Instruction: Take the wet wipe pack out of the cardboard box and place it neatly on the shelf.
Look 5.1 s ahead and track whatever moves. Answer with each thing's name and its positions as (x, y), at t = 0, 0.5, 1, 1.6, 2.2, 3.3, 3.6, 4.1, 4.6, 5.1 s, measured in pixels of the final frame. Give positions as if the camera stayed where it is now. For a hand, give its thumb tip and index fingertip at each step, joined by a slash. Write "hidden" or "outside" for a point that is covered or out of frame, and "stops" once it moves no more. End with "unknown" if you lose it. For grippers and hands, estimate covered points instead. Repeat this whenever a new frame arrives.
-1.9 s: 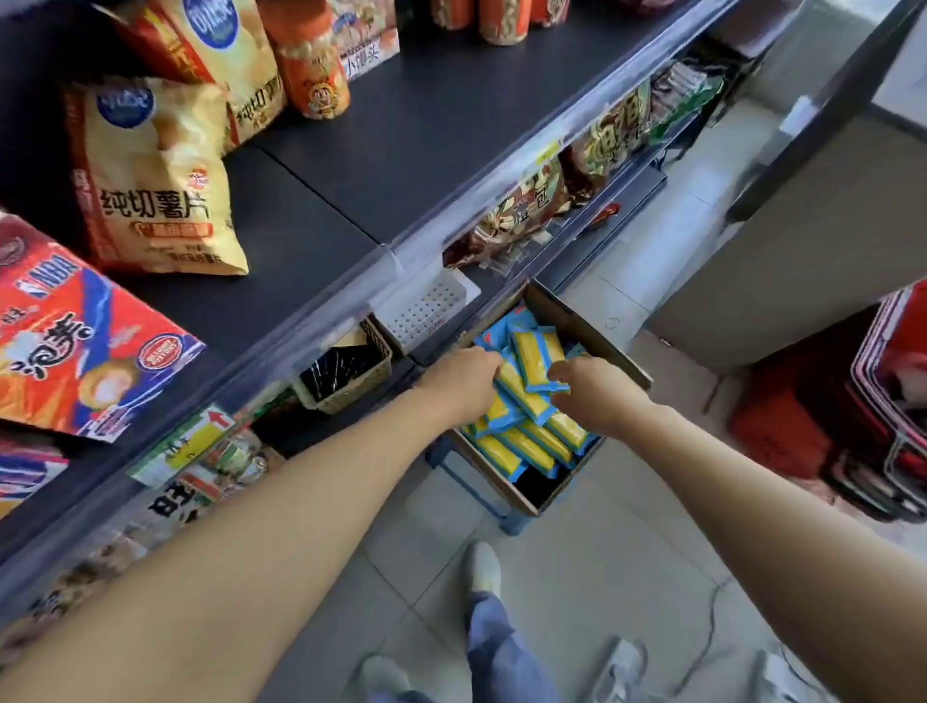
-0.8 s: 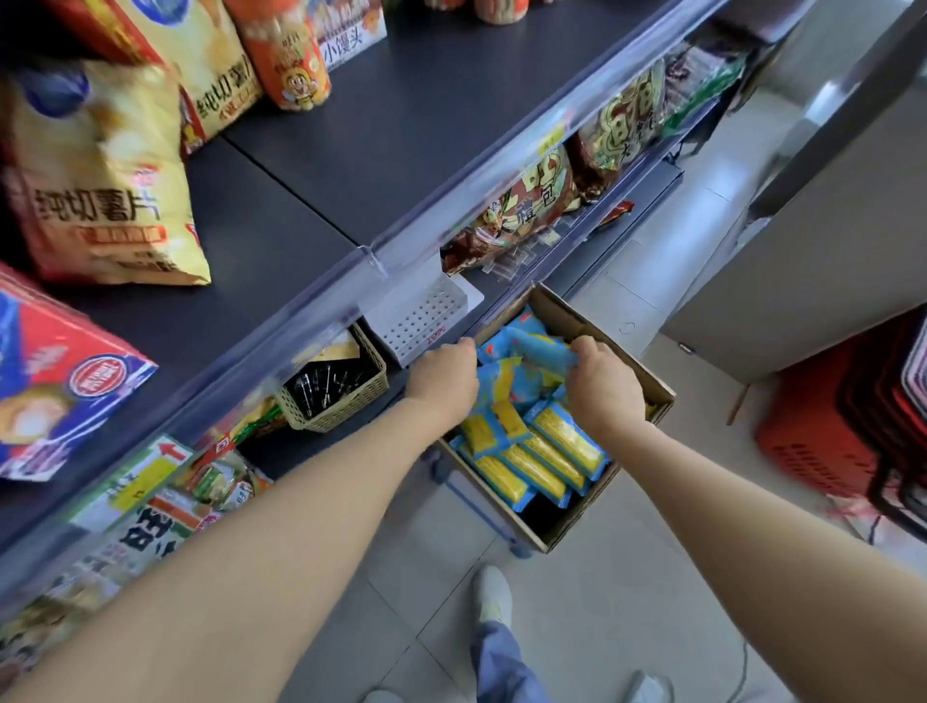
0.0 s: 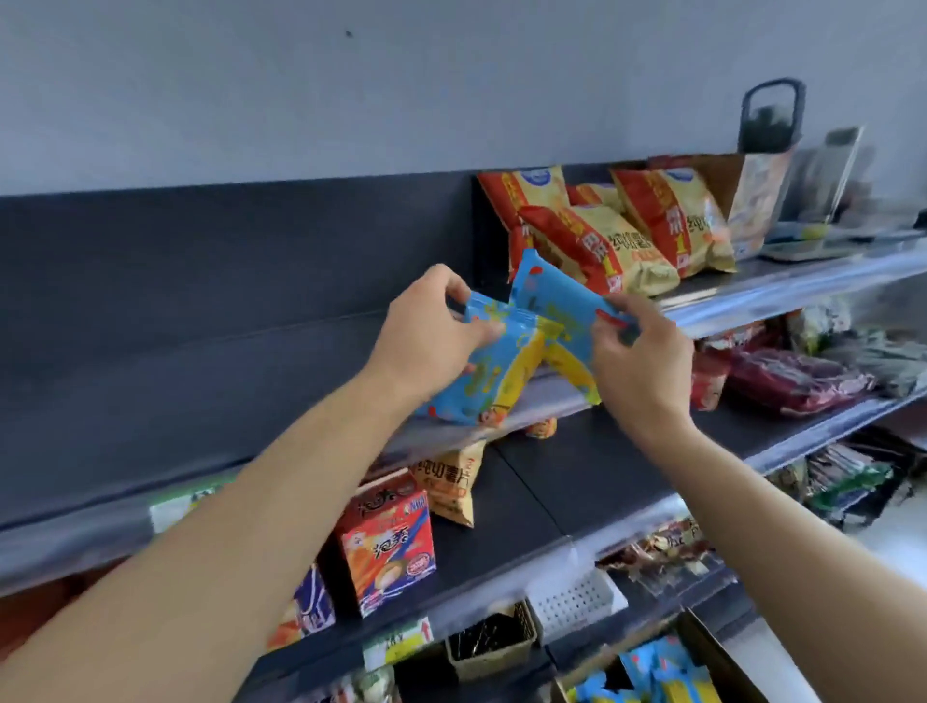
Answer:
blue and yellow wet wipe pack: (485, 367) (15, 299) outside outside outside stops
blue and yellow wet wipe pack: (562, 319) (163, 280) (126, 330) (125, 332) (100, 331) hidden hidden hidden hidden hidden
blue and yellow wet wipe pack: outside outside outside outside outside outside outside outside (626, 668) (646, 536)
blue and yellow wet wipe pack: outside outside outside outside outside outside outside outside (692, 702) (713, 547)
left hand: (490, 323)/(474, 308) outside outside outside outside (695, 654)/(692, 657) outside outside (610, 653)/(615, 656) (629, 531)/(633, 519)
right hand: (606, 312)/(600, 291) (180, 256)/(155, 244) (117, 298)/(104, 297) (117, 303)/(142, 284) (105, 288)/(108, 281) (773, 681)/(764, 675) outside outside outside (725, 584)/(723, 562)

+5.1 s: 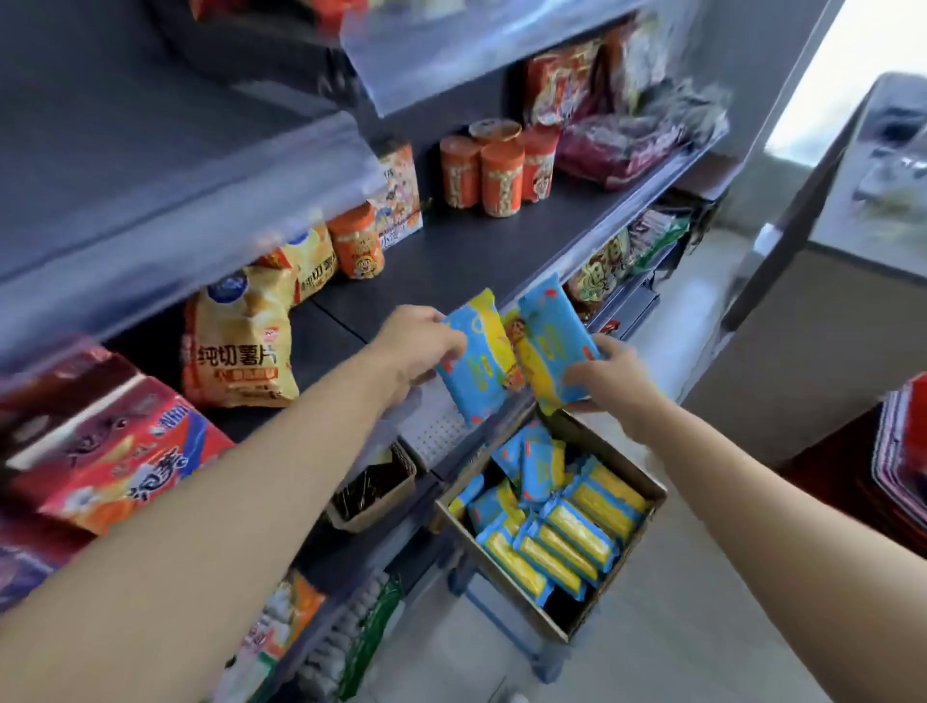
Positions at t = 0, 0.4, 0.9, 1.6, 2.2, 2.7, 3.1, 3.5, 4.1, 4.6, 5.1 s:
blue and yellow wet wipe pack: (478, 355) (136, 123) outside outside outside outside stops
blue and yellow wet wipe pack: (550, 341) (292, 39) outside outside outside outside stops
blue and yellow wet wipe pack: (540, 468) (540, 468) (540, 468) (540, 468) (540, 468) (540, 468) (540, 468) (540, 468) (540, 468) (542, 464) (537, 428)
blue and yellow wet wipe pack: (614, 490) (614, 490) (614, 490) (614, 490) (614, 490) (614, 490) (614, 490) (614, 490) (614, 490) (599, 489) (583, 470)
left hand: (460, 355)/(463, 340) outside/(21, 7) outside outside outside outside (325, 215)/(351, 204) (533, 424)/(540, 419) (538, 476)/(539, 473) (536, 490)/(519, 478) (513, 439)/(515, 435)
right hand: (565, 373)/(561, 353) (327, 131)/(300, 81) outside outside outside outside (388, 151)/(379, 133) (612, 412)/(603, 409) (619, 502)/(620, 487) (608, 510)/(617, 493) (600, 471)/(585, 461)

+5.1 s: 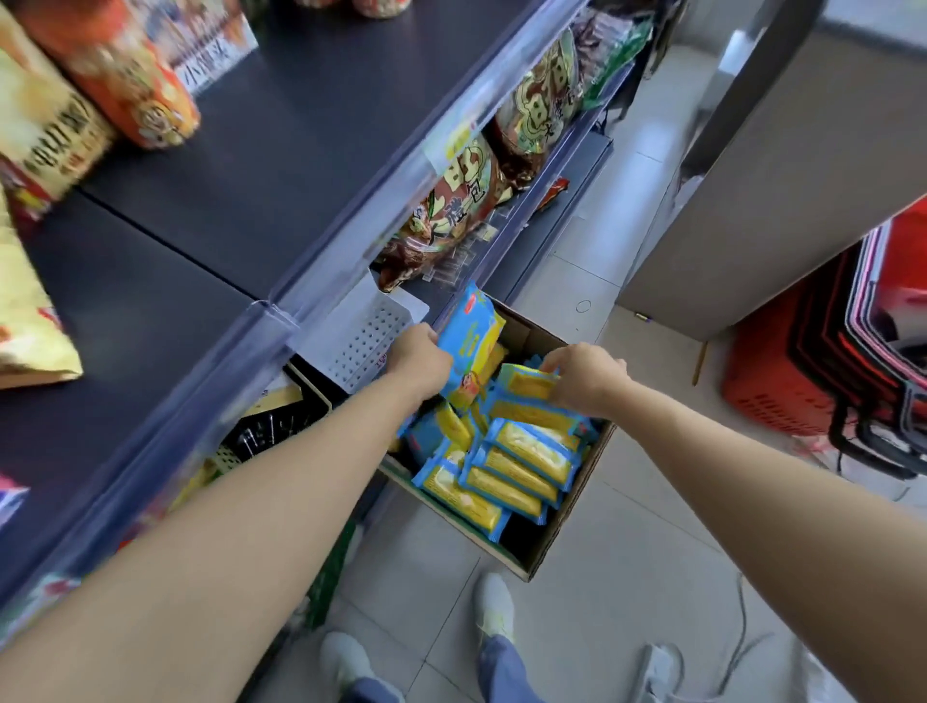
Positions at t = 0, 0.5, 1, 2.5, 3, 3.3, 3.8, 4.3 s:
blue and yellow wet wipe pack: (471, 341) (343, 186) hidden hidden hidden hidden hidden hidden
blue and yellow wet wipe pack: (533, 386) (522, 261) hidden hidden hidden hidden hidden hidden
left hand: (439, 360)/(441, 355) (241, 187)/(261, 174) unknown
right hand: (555, 384)/(535, 373) (597, 237)/(502, 250) unknown

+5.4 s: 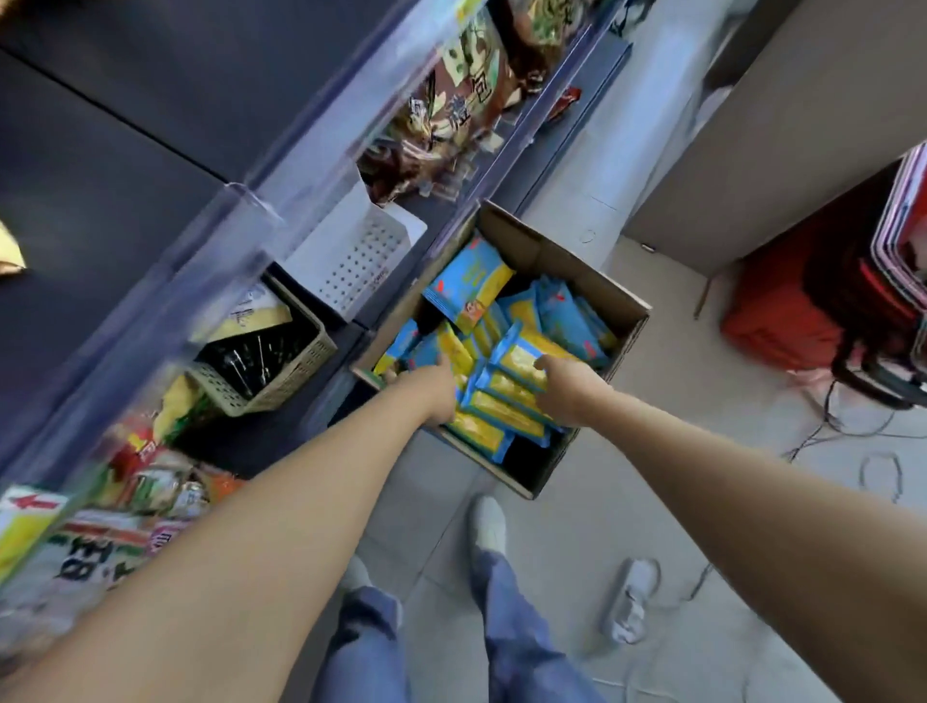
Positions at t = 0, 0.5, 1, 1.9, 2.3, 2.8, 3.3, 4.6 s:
blue and yellow wet wipe pack: (475, 431) (475, 411) (448, 333) hidden hidden hidden hidden hidden
blue and yellow wet wipe pack: (533, 357) (535, 348) (546, 286) hidden hidden hidden hidden hidden
left hand: (446, 411)/(436, 352) (451, 374)/(468, 375) (409, 299)/(440, 295) unknown
right hand: (547, 392)/(541, 367) (559, 376)/(557, 347) (575, 299)/(572, 282) unknown

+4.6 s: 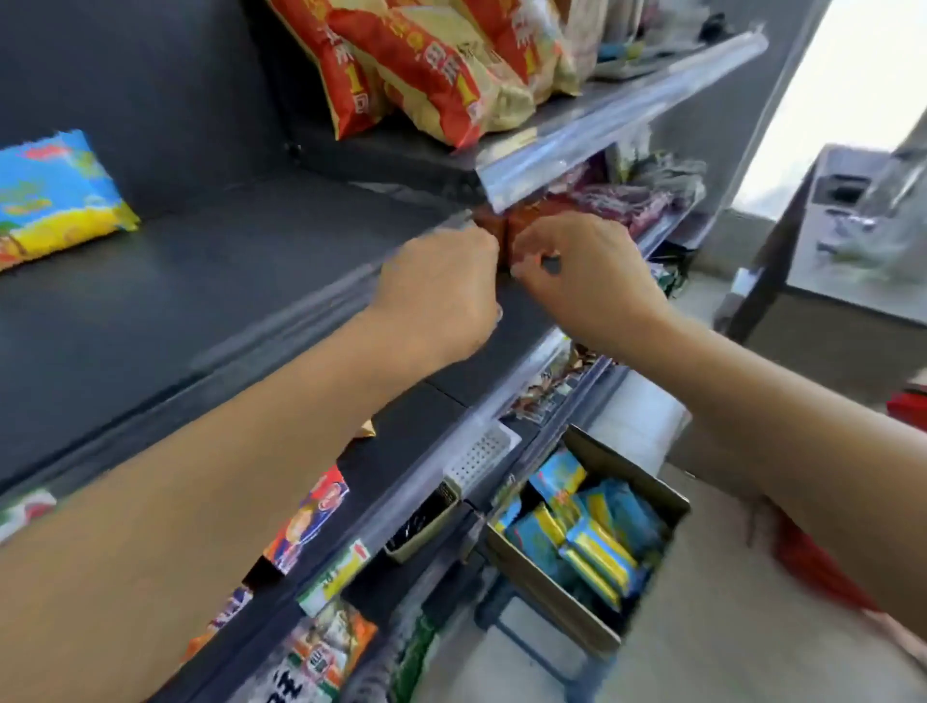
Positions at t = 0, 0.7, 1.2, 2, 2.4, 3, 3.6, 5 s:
blue and yellow wet wipe pack: (558, 475) (558, 475) (560, 472) (573, 476) (582, 443) (555, 263) outside outside
blue and yellow wet wipe pack: (632, 515) (632, 515) (630, 509) (630, 498) (636, 464) (647, 270) (61, 137) outside
left hand: (495, 297)/(479, 279) (580, 494)/(567, 488) (573, 489)/(545, 482) (571, 471)/(570, 473) (575, 431)/(572, 434) (555, 261)/(553, 242) outside outside
right hand: (517, 255)/(512, 237) (657, 506)/(654, 504) (637, 515)/(648, 500) (643, 502)/(644, 490) (651, 441)/(651, 455) (621, 241)/(667, 273) (119, 130)/(86, 89) outside

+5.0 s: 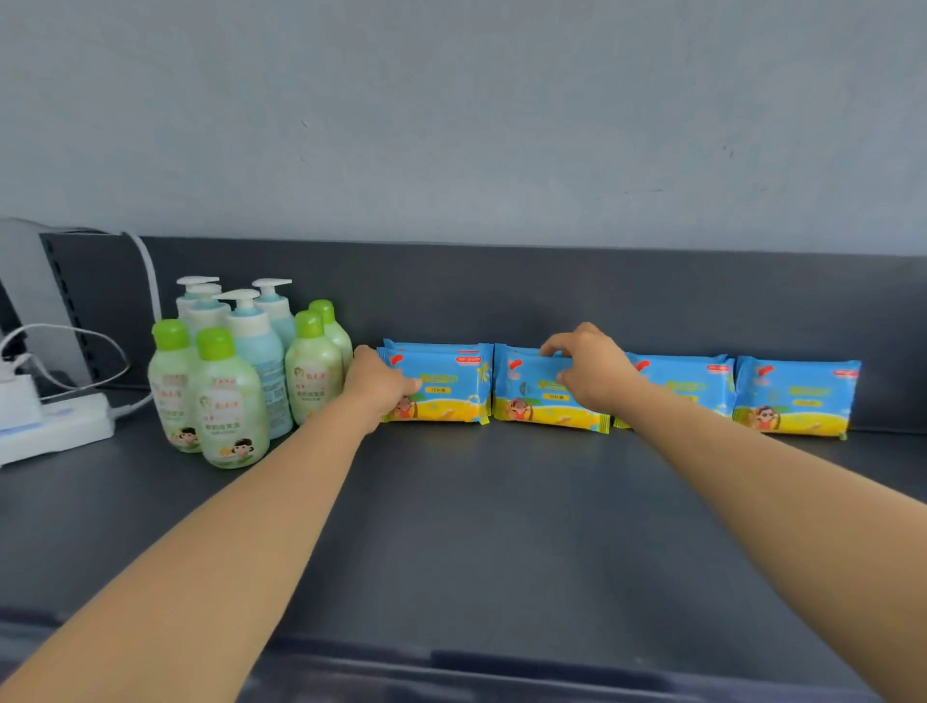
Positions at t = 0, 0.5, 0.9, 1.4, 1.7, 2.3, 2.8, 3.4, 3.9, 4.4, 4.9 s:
blue and yellow wet wipe pack: hidden hidden hidden hidden hidden outside outside outside outside outside (703, 403)
blue and yellow wet wipe pack: outside outside outside outside outside outside outside outside hidden outside (877, 413)
left hand: (419, 386)/(391, 366) (423, 371)/(382, 340) (772, 435)/(764, 409) unknown
right hand: (572, 369)/(541, 349) (573, 353)/(557, 327) (796, 431)/(770, 407) unknown

